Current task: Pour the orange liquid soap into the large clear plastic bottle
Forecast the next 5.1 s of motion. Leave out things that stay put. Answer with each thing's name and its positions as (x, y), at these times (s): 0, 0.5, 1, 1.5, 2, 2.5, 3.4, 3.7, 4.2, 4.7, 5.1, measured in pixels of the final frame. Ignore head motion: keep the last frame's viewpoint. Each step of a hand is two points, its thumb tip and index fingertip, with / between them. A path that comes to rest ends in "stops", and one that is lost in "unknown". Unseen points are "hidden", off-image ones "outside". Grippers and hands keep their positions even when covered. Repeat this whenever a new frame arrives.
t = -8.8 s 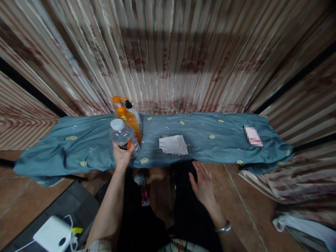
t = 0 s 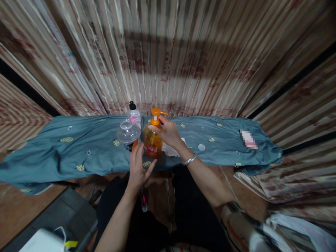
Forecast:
orange soap bottle: (153, 141) (159, 142) (158, 141) (158, 142) stops
orange pump with tube: (155, 118) (162, 124) (161, 122) (161, 123) (162, 123) (161, 122) (160, 122) (160, 122) (160, 122) (161, 118) (167, 101)
left hand: (154, 158)/(140, 143) (170, 150)/(146, 133) (164, 145)/(151, 133) (164, 145)/(152, 133) stops
right hand: (146, 126)/(151, 122) (151, 130)/(157, 130) (150, 131)/(157, 125) (152, 132)/(159, 122) (152, 130)/(159, 124) (154, 130)/(158, 126) (154, 130)/(159, 126) (151, 130)/(160, 125) (151, 131)/(161, 126) (157, 127)/(156, 125) (166, 110)/(165, 105)

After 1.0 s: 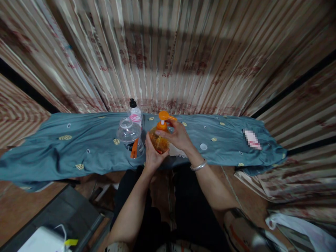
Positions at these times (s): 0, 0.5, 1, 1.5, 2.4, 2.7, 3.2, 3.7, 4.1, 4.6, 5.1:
orange pump with tube: (163, 122) (163, 122) (164, 122) (163, 122) (162, 121) (162, 122) (162, 122) (163, 118) (172, 99) (197, 81) outside
right hand: (151, 131)/(158, 124) (153, 131)/(160, 121) (153, 129)/(160, 123) (155, 129)/(160, 125) (155, 129)/(160, 125) (152, 129)/(161, 124) (153, 130)/(162, 124) (159, 127)/(157, 124) (169, 108)/(167, 103) (190, 89)/(188, 86) (299, 68)/(284, 70)

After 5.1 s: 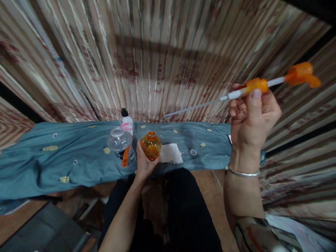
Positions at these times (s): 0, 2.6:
orange soap bottle: (151, 146) (166, 141)
orange pump with tube: (264, 85) (185, 135)
left hand: (154, 149)/(144, 139) (152, 166)/(138, 152)
right hand: (247, 91)/(241, 91) (159, 150)/(166, 143)

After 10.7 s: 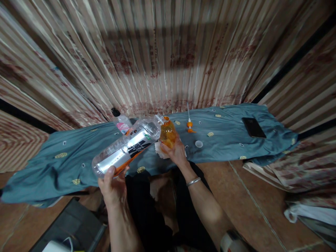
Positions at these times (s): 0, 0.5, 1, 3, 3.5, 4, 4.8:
large clear plastic bottle: hidden (127, 150) (126, 150) hidden (125, 155) stops

